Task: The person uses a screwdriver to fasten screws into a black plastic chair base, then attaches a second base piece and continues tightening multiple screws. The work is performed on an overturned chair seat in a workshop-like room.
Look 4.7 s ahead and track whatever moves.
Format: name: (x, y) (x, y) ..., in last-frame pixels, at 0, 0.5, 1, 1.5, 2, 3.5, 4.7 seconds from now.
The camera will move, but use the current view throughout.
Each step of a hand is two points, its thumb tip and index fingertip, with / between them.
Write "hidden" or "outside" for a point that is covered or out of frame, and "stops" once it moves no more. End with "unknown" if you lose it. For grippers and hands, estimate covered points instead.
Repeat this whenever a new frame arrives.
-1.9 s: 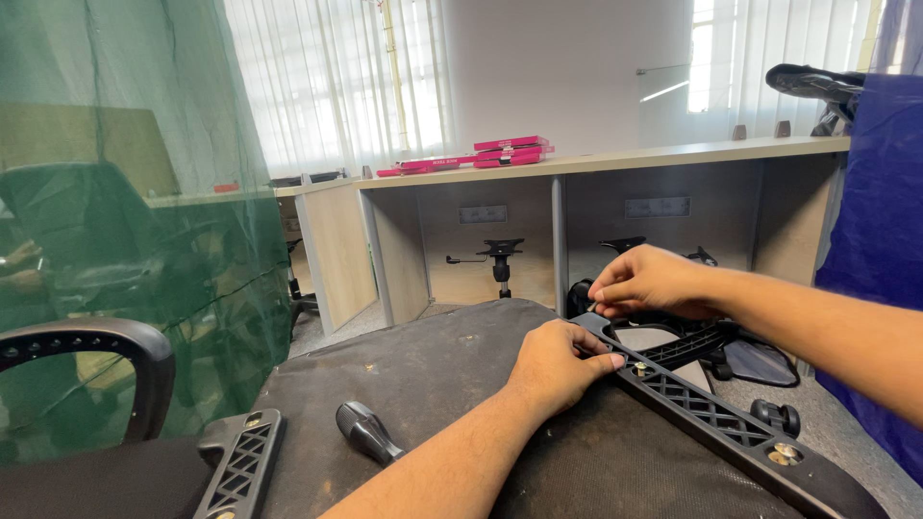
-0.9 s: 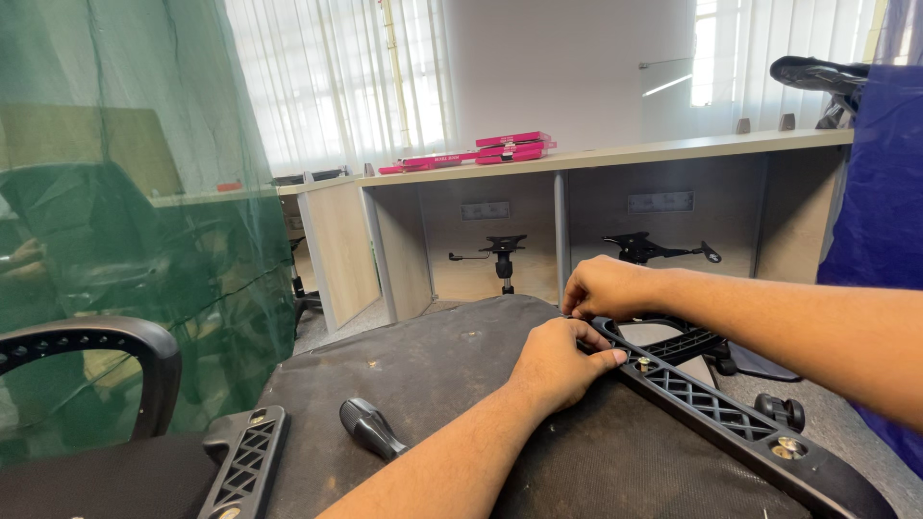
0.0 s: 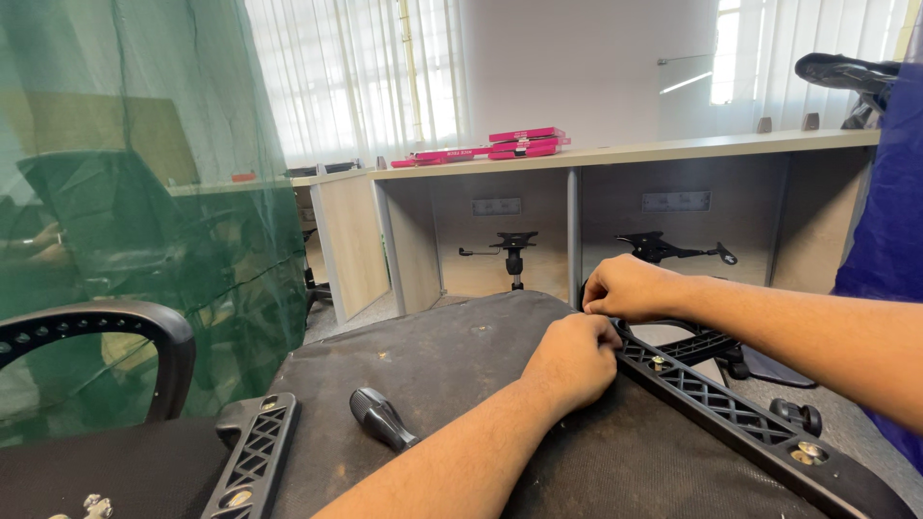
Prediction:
left hand: (606, 344)/(617, 344) (617, 379)/(607, 351) (623, 379)/(611, 352) (619, 378)/(612, 354) (618, 372)/(615, 350) stops
right hand: (589, 311)/(591, 309) (590, 310)/(582, 307) (585, 316)/(604, 315) (564, 303)/(601, 318) (583, 316)/(584, 310) (588, 319)/(584, 312) (562, 308)/(594, 318)

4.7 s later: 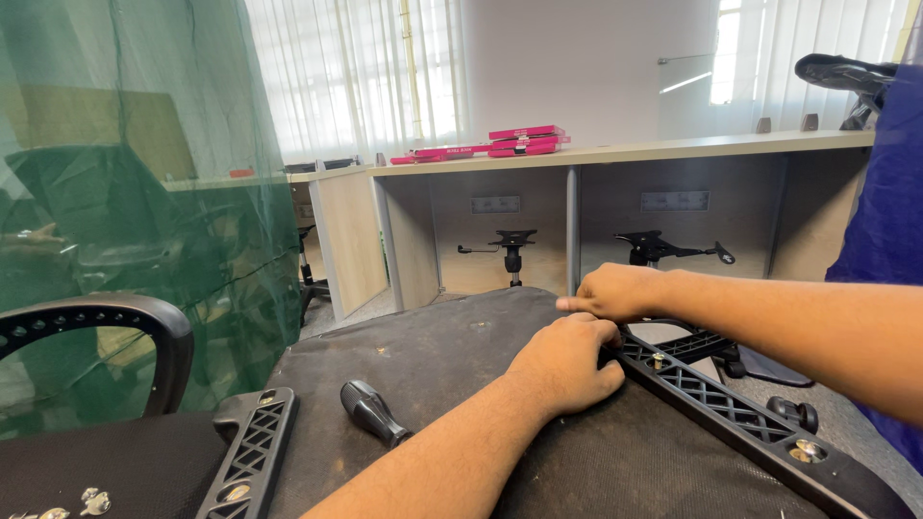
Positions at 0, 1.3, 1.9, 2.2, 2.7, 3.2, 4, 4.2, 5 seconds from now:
black-handled screwdriver: (385, 424) (385, 424) (385, 424) (429, 351) (646, 246) (740, 278) (740, 277) (743, 287) (746, 292)
small metal screw: (806, 447) (806, 447) (806, 447) (806, 447) (806, 447) (806, 447) (761, 420) (765, 423) (758, 427)
left hand: (611, 365)/(611, 348) (607, 374)/(605, 355) (607, 395)/(608, 366) (603, 387)/(607, 368) (593, 330)/(608, 311) (729, 387)/(743, 374) (713, 421)/(742, 412) (717, 420)/(749, 414) (718, 419)/(740, 416)
right hand: (560, 305)/(592, 316) (544, 318)/(558, 301) (376, 464)/(420, 439) (412, 332)/(419, 348) (645, 222)/(628, 237) (746, 254)/(722, 257) (745, 255)/(729, 256) (745, 263)/(729, 267) (738, 287)/(740, 270)

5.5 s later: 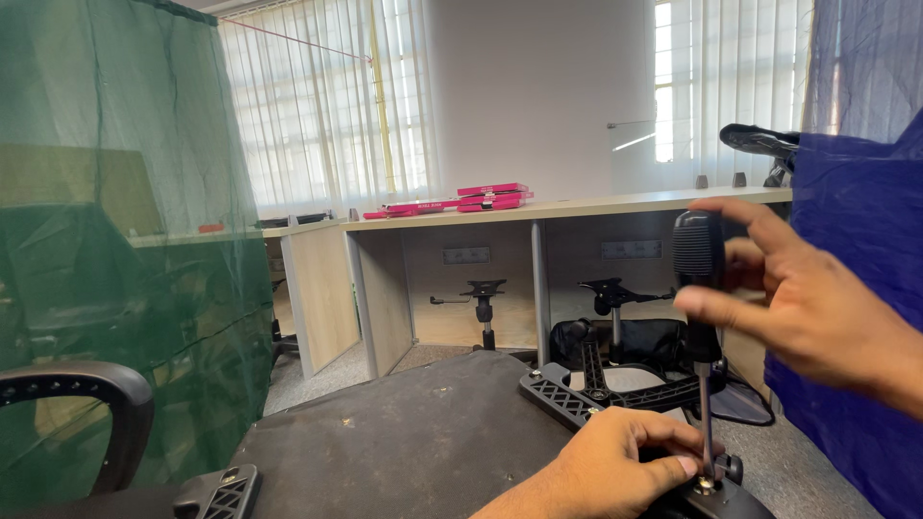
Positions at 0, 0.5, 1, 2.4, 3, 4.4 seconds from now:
black-handled screwdriver: (701, 339) (700, 340) (719, 343) (699, 349) (698, 336) (693, 334)
small metal screw: (707, 483) (707, 486) (707, 489) (693, 472) (704, 457) (694, 457)
left hand: (693, 467)/(713, 458) (690, 475)/(710, 463) (687, 475)/(707, 463) outside/(692, 469) outside/(708, 468) (666, 459)/(679, 456)
right hand: (686, 306)/(700, 220) (714, 246)/(674, 219) (713, 262)/(714, 218) (728, 249)/(693, 232) (721, 240)/(685, 222) (708, 237)/(684, 226)

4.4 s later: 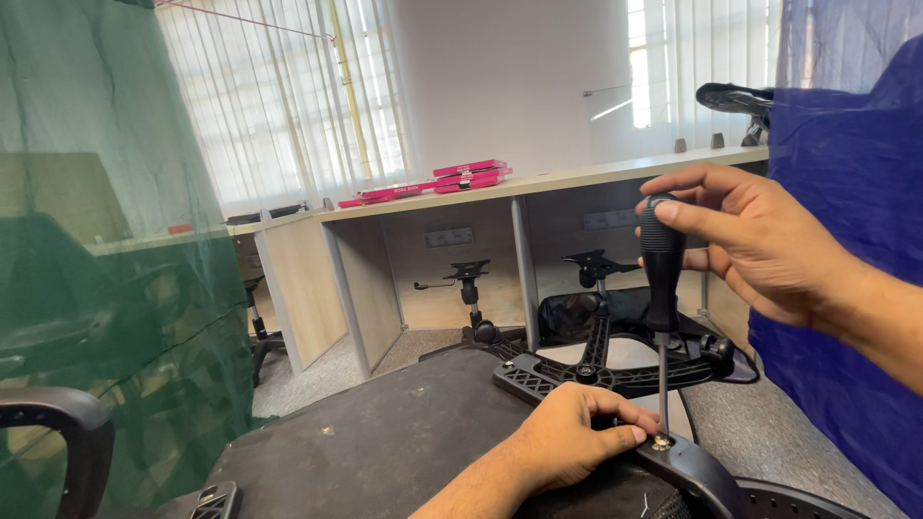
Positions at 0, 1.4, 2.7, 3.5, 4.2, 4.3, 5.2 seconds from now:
right hand: (671, 209)/(647, 199) (657, 199)/(635, 199) (684, 189)/(646, 197) (681, 189)/(651, 198) (682, 193)/(655, 200) (669, 193)/(649, 200) (684, 195)/(647, 194)

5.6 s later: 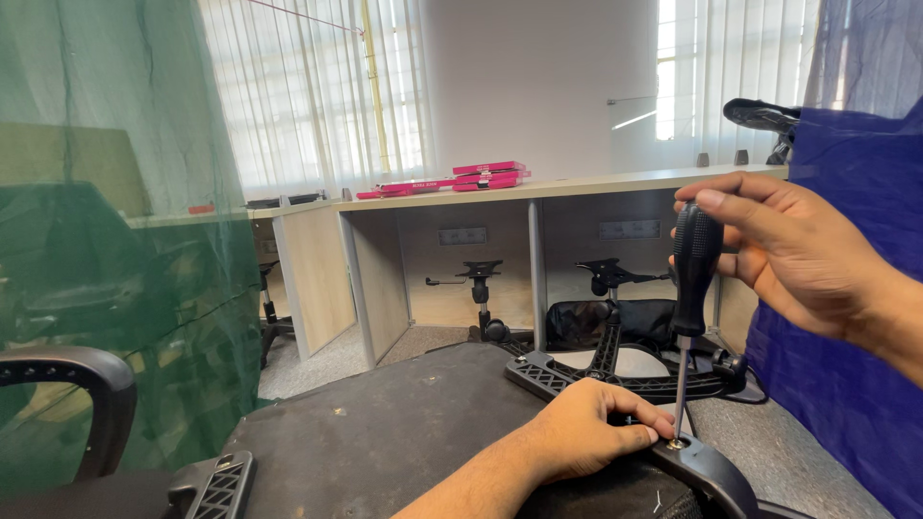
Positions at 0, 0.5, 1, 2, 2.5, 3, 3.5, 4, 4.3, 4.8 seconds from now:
right hand: (711, 199)/(682, 208) (702, 207)/(681, 202) (711, 195)/(678, 199) (736, 202)/(693, 196) (715, 212)/(680, 210) (732, 202)/(697, 207) (726, 202)/(697, 201) (712, 208)/(685, 201) (732, 199)/(692, 201) (733, 204)/(693, 205)

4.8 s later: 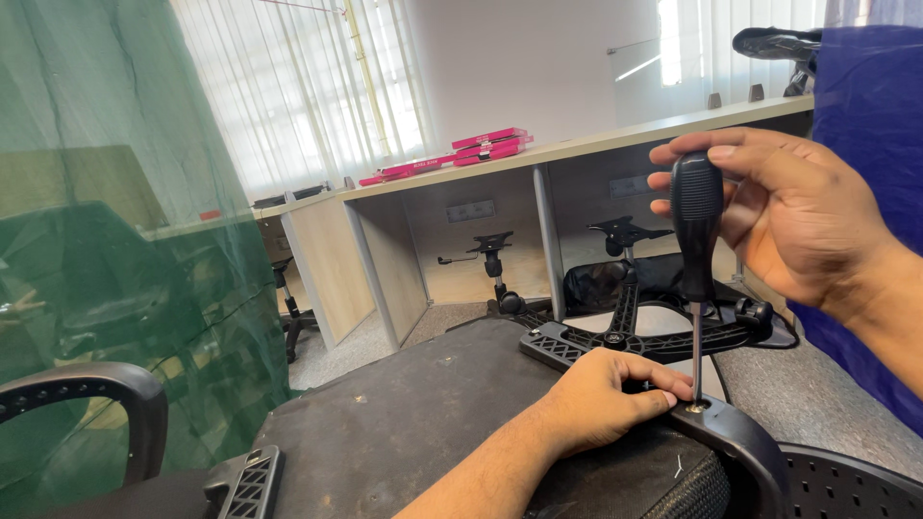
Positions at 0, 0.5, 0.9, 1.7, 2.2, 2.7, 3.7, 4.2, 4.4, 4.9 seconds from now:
right hand: (725, 151)/(683, 158) (721, 150)/(679, 159) (730, 139)/(684, 158) (722, 150)/(683, 153) (722, 151)/(687, 151) (723, 153)/(688, 152) (699, 157)/(678, 155) (689, 170)/(674, 156) (686, 182)/(663, 153) (677, 187)/(661, 160)

